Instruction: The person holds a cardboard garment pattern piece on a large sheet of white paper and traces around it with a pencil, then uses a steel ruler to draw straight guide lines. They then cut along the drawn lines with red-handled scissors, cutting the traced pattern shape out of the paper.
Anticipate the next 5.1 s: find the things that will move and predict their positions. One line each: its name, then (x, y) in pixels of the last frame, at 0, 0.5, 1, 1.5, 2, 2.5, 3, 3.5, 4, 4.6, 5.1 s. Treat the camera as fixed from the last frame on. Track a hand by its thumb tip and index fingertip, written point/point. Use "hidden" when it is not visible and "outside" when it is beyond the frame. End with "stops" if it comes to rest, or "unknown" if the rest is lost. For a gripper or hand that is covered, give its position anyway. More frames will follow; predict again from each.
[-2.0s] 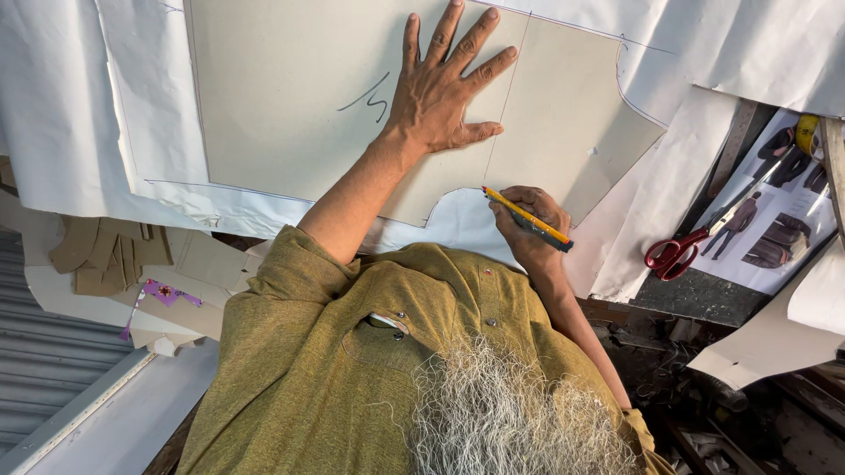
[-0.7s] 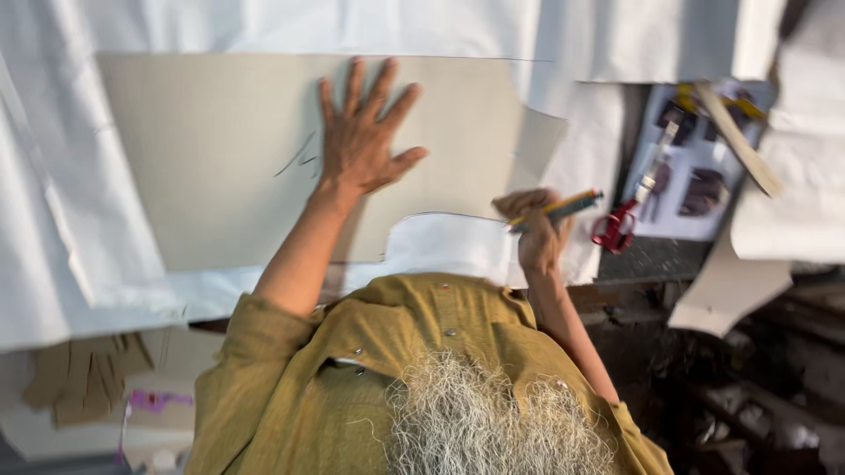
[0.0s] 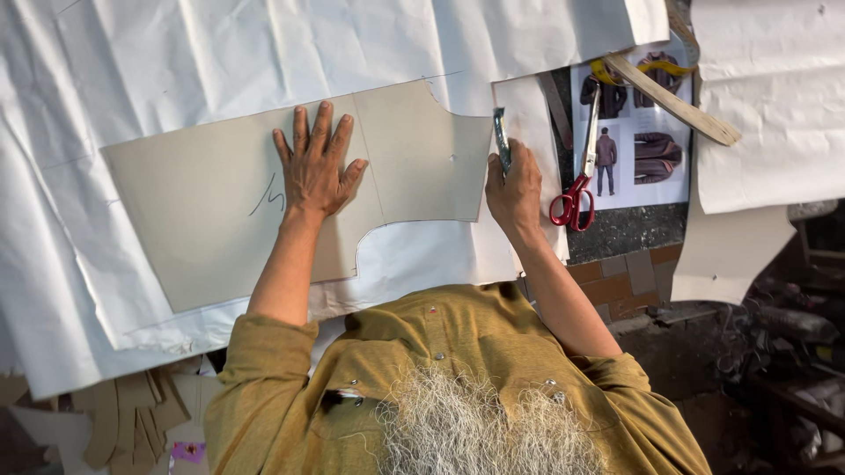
beige cardboard garment pattern piece: (293, 201) (315, 192) (676, 54) (759, 49) (605, 184) stops
bunch of yellow pencil, pen and cutter: (502, 140) (476, 148) (771, 171) (714, 228) (710, 244) (600, 244) (411, 242) (406, 249) stops
steel ruler: (556, 110) (556, 110) (549, 121) (543, 130) (560, 57) (371, 169) (375, 155) stops
left hand: (364, 160)/(348, 118) (351, 157)/(347, 120) (435, 109)/(439, 100) (538, 100)/(541, 109) (541, 32)/(530, 20) (348, 129)/(333, 95) (372, 166)/(369, 113) (374, 168)/(367, 114) (381, 179)/(368, 115) (392, 188)/(368, 115) (391, 187)/(366, 114)
right hand: (492, 156)/(505, 138) (465, 169)/(475, 169) (725, 168)/(734, 161) (703, 215)/(694, 228) (700, 233)/(685, 234) (579, 236)/(576, 232) (403, 253)/(409, 227) (404, 257)/(407, 233) (402, 263)/(404, 237) stops

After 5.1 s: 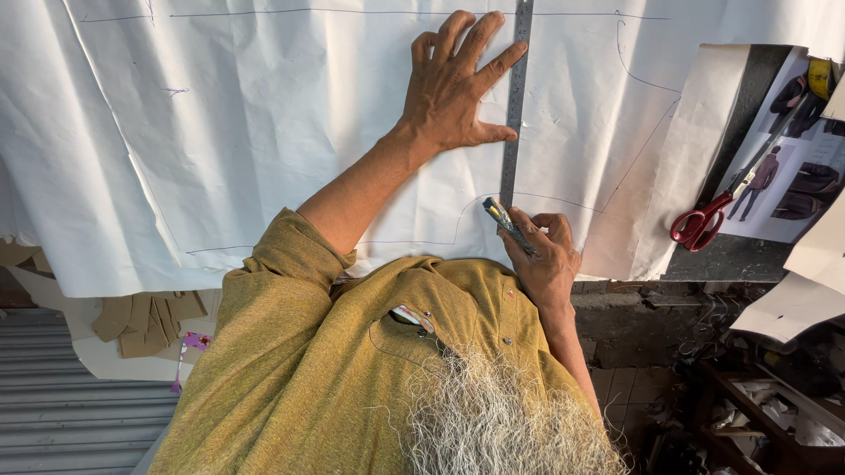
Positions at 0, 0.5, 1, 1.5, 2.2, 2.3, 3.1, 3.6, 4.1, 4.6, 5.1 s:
bunch of yellow pencil, pen and cutter: (508, 226) (547, 210) (627, 47) (588, 35) (578, 82) (575, 70) (559, 248) (728, 261) (696, 253) (679, 248) (674, 252)
steel ruler: (515, 103) (517, 116) (516, 116) (514, 115) (517, 115) (518, 116) (517, 122) (538, 124) (546, 117) (535, 110) (532, 107)
left hand: (513, 145)/(524, 49) (513, 145)/(523, 45) (506, 162)/(517, 33) (506, 170)/(516, 36) (501, 169)/(513, 37) (501, 168)/(514, 37) (499, 161)/(507, 40) (526, 179)/(507, 138) (527, 183)/(500, 141) (516, 185)/(492, 145) (514, 187)/(490, 146)
right hand: (501, 239)/(513, 211) (537, 217)/(542, 212) (595, 39)/(606, 34) (573, 20)/(573, 17) (564, 69)/(570, 59) (564, 59)/(568, 45) (548, 243)/(554, 229) (683, 258)/(709, 250) (668, 257)/(688, 250) (655, 265)/(666, 255) (651, 264)/(662, 256)

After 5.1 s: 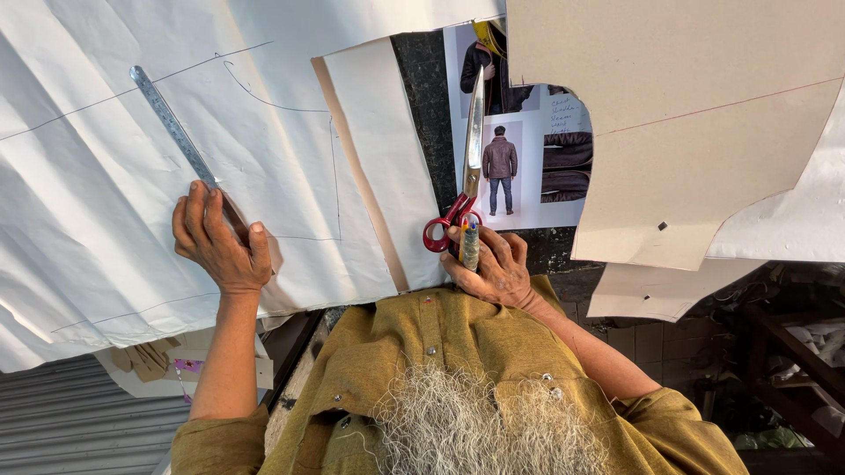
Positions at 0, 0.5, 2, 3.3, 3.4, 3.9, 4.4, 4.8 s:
beige cardboard garment pattern piece: (693, 99) (693, 99) (693, 99) (693, 99) (693, 99) (707, 134) (613, 47) (613, 47)
bunch of yellow pencil, pen and cutter: (469, 245) (471, 240) (471, 241) (513, 236) (555, 233) (631, 199) (578, 225) (530, 208)
steel ruler: (195, 161) (196, 165) (255, 180) (382, 157) stops
red-handled scissors: (470, 186) (470, 186) (470, 186) (470, 186) (470, 186) (470, 186) (470, 186) (448, 172)
left hand: (255, 225)/(218, 193) (252, 218)/(218, 186) (307, 203)/(302, 200) (310, 256)/(298, 242) (307, 257)/(296, 243) (299, 260)/(289, 246) (295, 261)/(285, 249) (445, 226)/(447, 196)
right hand: (452, 261)/(445, 256) (457, 261)/(446, 251) (451, 237)/(455, 221) (491, 241)/(491, 231) (513, 234)/(526, 223) (591, 213)/(597, 196) (561, 251)/(549, 233) (532, 236)/(510, 220)

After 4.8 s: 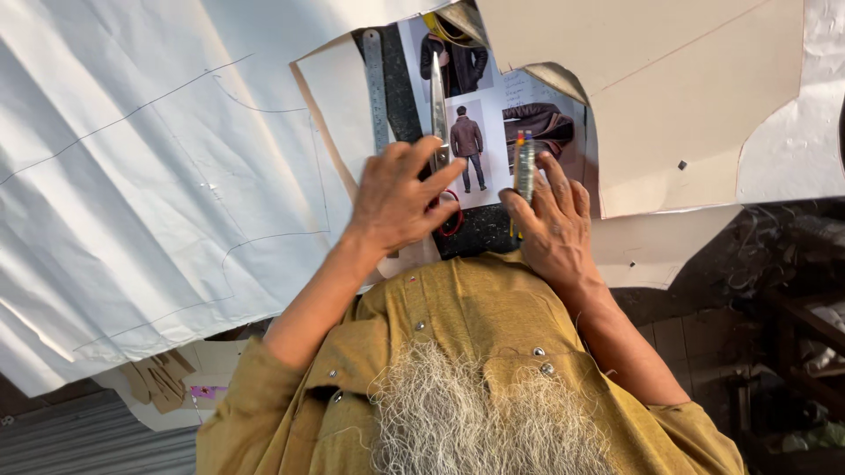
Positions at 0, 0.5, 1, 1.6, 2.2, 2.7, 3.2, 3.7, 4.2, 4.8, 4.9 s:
bunch of yellow pencil, pen and cutter: (523, 178) (496, 161) (543, 146) (532, 146) (525, 165) stops
red-handled scissors: (440, 148) (400, 148) (409, 137) (409, 137) (430, 133) (414, 157) (419, 184) (406, 199) (425, 180) outside outside
large white paper sheet: (158, 165) (158, 165) (158, 165) (158, 165) (147, 239) (187, 205) (219, 195) (232, 205) stops
left hand: (444, 208)/(442, 176) (434, 154)/(418, 134) (471, 25)/(412, 27) (387, 89)/(391, 102) (262, 172)/(205, 146) (255, 170)/(215, 133) (223, 195)/(174, 191) (279, 240)/(250, 234) stops
right hand: (531, 210)/(506, 195) (516, 193)/(493, 181) (525, 189)/(516, 160) (524, 196)/(512, 148) (442, 180)/(464, 162) (426, 193)/(442, 198) (438, 242)/(442, 234) (443, 236)/(466, 239) (462, 219)/(492, 206) (526, 20)/(551, 14) (512, 40)/(550, 25)

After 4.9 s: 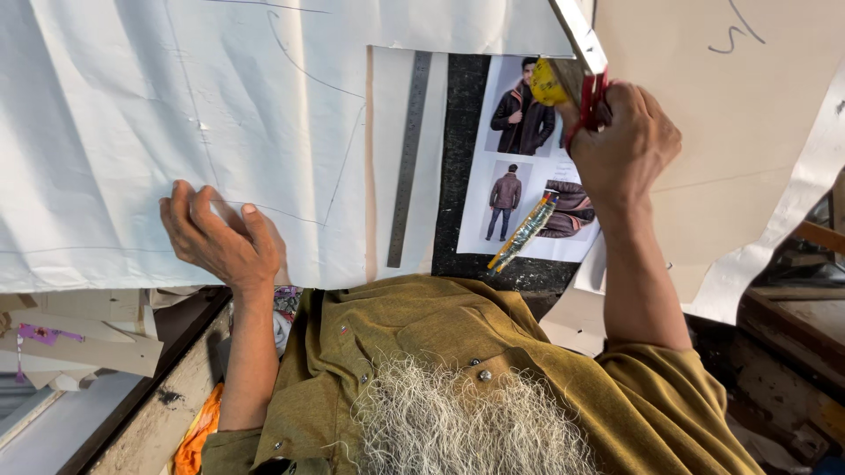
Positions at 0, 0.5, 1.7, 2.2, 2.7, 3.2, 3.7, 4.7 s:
red-handled scissors: (593, 61) (473, 141) (438, 117) (418, 123) (398, 127) (389, 136) (364, 117) (346, 126)
large white paper sheet: (178, 139) (178, 139) (174, 152) (177, 157) (202, 138) (219, 122) (221, 107) (203, 98)
left hand: (244, 206)/(210, 189) (249, 204)/(209, 185) (348, 161)/(314, 104) (349, 159)/(312, 101) (354, 156)/(310, 92) (389, 222)/(317, 159) (340, 224)/(322, 196) (321, 234)/(321, 251)
right hand: (562, 114)/(600, 120) (494, 178)/(520, 186) (464, 156)/(503, 159) (441, 160)/(481, 167) (415, 160)/(459, 173) (390, 150)/(424, 168) (379, 139)/(405, 158) (347, 136)/(364, 159)

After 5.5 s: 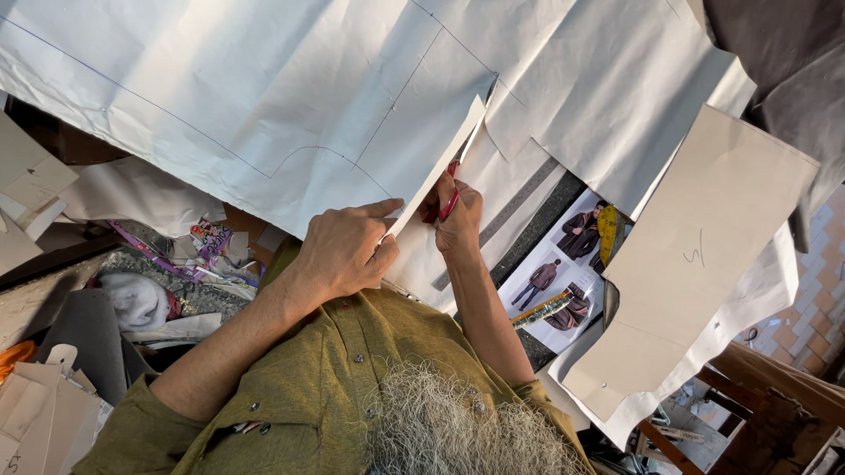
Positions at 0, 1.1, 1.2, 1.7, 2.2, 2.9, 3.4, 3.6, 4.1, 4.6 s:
red-handled scissors: (457, 161) (546, 129) (542, 123) (532, 125) (517, 110) (493, 87) (480, 72) (470, 61) (452, 44) (441, 33)
left hand: (386, 241)/(361, 257) (277, 138)/(205, 96) (278, 139)/(204, 98) (270, 145)/(199, 103) stops
right hand: (445, 170)/(430, 186) (557, 153)/(572, 169) (555, 148)/(571, 160) (541, 155)/(565, 166) (524, 138)/(538, 151) (496, 115)/(525, 132) (479, 102)/(511, 118) (469, 95)/(506, 111) (457, 81)/(491, 95) (442, 68)/(489, 82)

